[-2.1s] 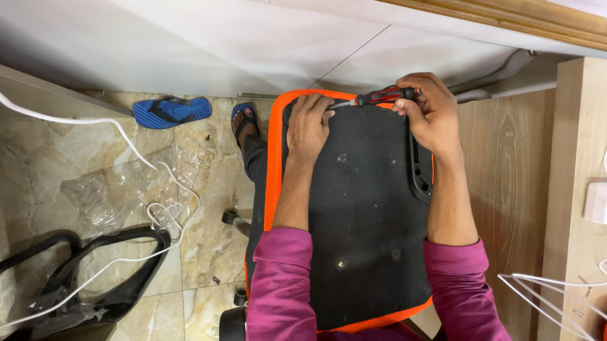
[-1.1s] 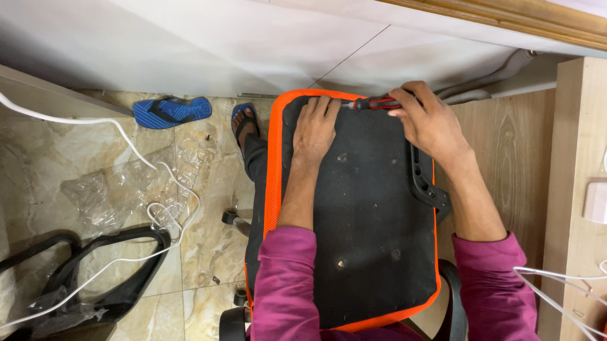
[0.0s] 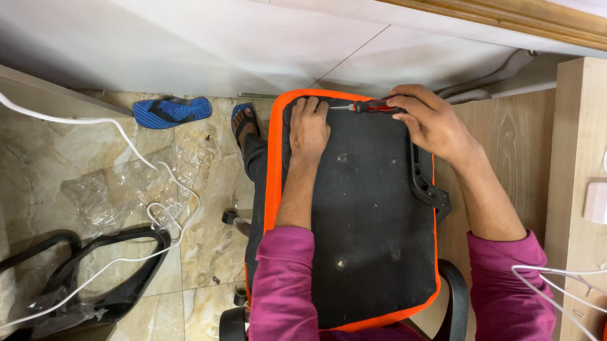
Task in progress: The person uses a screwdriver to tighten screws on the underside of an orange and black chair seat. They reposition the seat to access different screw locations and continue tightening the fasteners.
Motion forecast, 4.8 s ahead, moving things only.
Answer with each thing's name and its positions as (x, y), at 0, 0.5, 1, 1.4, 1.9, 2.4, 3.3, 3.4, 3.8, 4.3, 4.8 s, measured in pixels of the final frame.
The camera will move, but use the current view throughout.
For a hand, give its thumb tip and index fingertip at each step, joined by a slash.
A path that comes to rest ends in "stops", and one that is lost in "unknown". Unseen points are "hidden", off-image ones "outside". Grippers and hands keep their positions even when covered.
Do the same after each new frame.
red and black screwdriver: (377, 106) (375, 104) (374, 109) (372, 108) (368, 100) (370, 110) (355, 94) (349, 97) (368, 86) (370, 90) (350, 92)
left hand: (319, 122)/(323, 106) (321, 117)/(329, 104) (320, 119)/(328, 106) (321, 115)/(327, 105) (321, 113)/(325, 106) (320, 118)/(327, 107) (321, 110)/(321, 103) stops
right hand: (394, 115)/(389, 103) (387, 114)/(385, 93) (387, 120)/(381, 103) (379, 124)/(376, 104) (379, 105)/(379, 93) (375, 113)/(387, 104) (383, 52)/(376, 70) (373, 60)/(370, 73) (389, 54)/(380, 44) (408, 45)/(402, 60) (360, 65)/(352, 71)

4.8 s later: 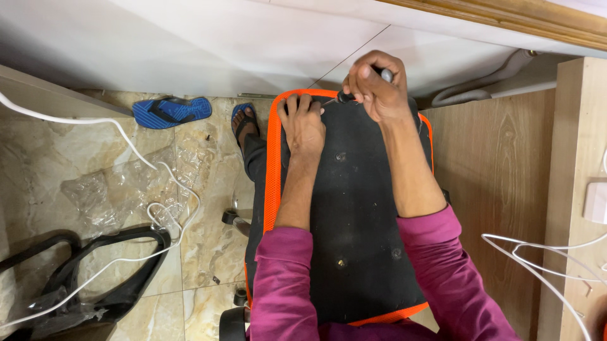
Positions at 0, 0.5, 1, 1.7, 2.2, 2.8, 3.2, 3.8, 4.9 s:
left hand: (318, 111)/(317, 107) (317, 113)/(315, 106) (318, 118)/(315, 106) (319, 123)/(314, 106) (315, 115)/(313, 103) (318, 121)/(314, 106) (315, 119)/(313, 106) (319, 124)/(313, 105) (315, 115)/(316, 103)
right hand: (361, 64)/(352, 71) (366, 56)/(364, 62) (365, 47)/(361, 69) (361, 61)/(354, 73) (370, 47)/(363, 79) (352, 61)/(359, 87) (360, 51)/(358, 82) (368, 60)/(366, 87) (359, 61)/(362, 90)

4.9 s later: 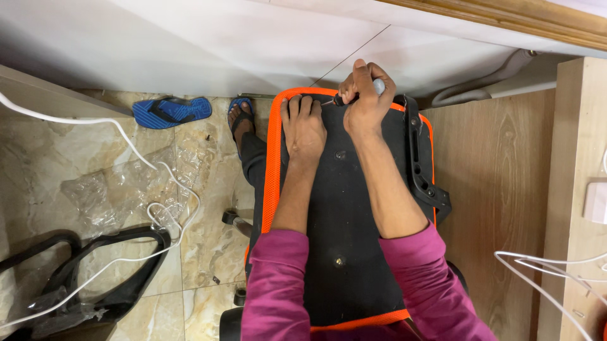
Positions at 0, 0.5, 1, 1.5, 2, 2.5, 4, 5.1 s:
red and black screwdriver: (343, 98) (340, 95) (434, 97) (436, 149) (433, 153) (429, 156) (407, 135) (408, 131)
orange and black chair seat with armrest: (349, 208) (340, 209) (344, 210) (333, 216) (324, 214) (310, 222) (301, 210) (299, 213)
left hand: (316, 116)/(316, 103) (300, 115)/(300, 102) (304, 112)/(285, 98) (282, 117)/(236, 103) (263, 116)/(228, 112) (220, 150)/(185, 152) (212, 298)/(216, 304) (190, 294)/(192, 302)
right hand: (359, 62)/(362, 91) (366, 54)/(362, 82) (415, 89)/(430, 96) (413, 117)/(425, 140) (404, 109)/(417, 134) (365, 109)/(384, 128) (369, 113)/(387, 121) (379, 120)/(389, 128)

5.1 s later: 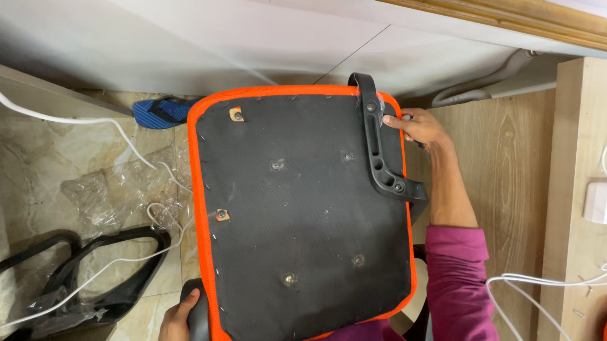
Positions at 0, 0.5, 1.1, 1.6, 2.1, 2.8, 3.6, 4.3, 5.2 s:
red and black screwdriver: (412, 131) (421, 134) (422, 134) (423, 142) (419, 135) (401, 124) (402, 133) (397, 122) (394, 126)
orange and black chair seat with armrest: (302, 212) (303, 203) (306, 199) (310, 206) (307, 194) (306, 194) (306, 195) (304, 192) (300, 193)
left hand: (193, 292)/(195, 300) (194, 282)/(195, 297) (215, 196)/(197, 172) (326, 136)/(325, 123) (338, 134)/(336, 123) (353, 147)/(355, 136) (351, 147)/(353, 136) (351, 143)/(352, 131) (345, 145)/(347, 132)
right hand: (383, 119)/(392, 127) (388, 113)/(394, 118) (389, 114)/(400, 123) (391, 122)/(399, 128) (390, 110)/(396, 112) (411, 93)/(418, 95) (409, 107)/(420, 109) (394, 96)/(408, 101) (390, 106)/(404, 102)

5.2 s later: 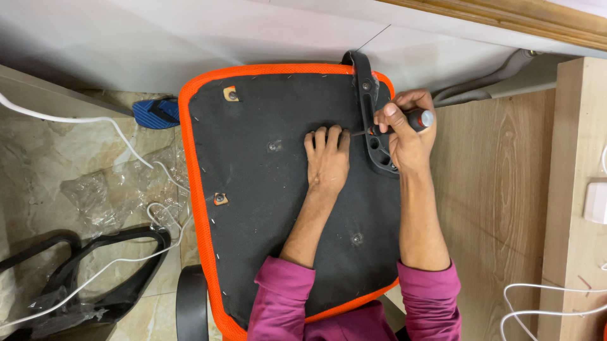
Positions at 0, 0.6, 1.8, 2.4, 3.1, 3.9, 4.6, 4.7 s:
red and black screwdriver: (391, 126) (374, 124) (387, 126) (389, 125) (388, 131) (390, 130) (389, 131) (380, 138)
left hand: (342, 145)/(344, 132) (339, 141)/(335, 134) (341, 139)/(339, 135) (355, 134)/(364, 124) (346, 141)/(356, 123) (344, 145)/(355, 121) (345, 143)/(353, 124) (344, 142)/(352, 126)
right hand: (386, 106)/(400, 102) (369, 99)/(380, 100) (387, 100)/(393, 105) (387, 98)/(394, 107) (380, 111)/(389, 113) (381, 111)/(391, 111) (376, 114)/(387, 112) (367, 123)/(379, 121)

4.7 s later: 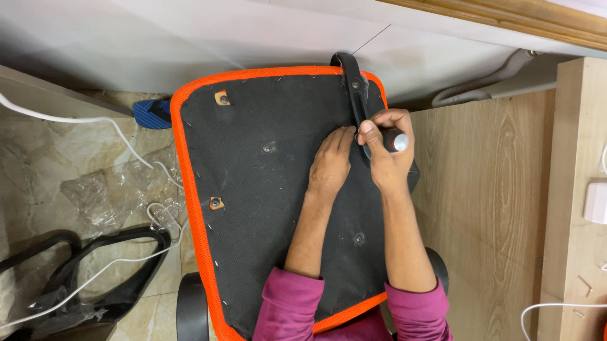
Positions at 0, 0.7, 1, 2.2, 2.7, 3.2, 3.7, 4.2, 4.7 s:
red and black screwdriver: (378, 138) (391, 135) (392, 142) (402, 137) (401, 136) (402, 125) (395, 139) (398, 131) (396, 131)
right hand: (366, 123)/(377, 122) (380, 116)/(390, 118) (382, 125)/(391, 127) (395, 118)/(405, 117) (404, 112)/(412, 115) (399, 102)/(408, 104) (396, 115)/(410, 120) (393, 116)/(409, 116) (399, 120)/(426, 111)

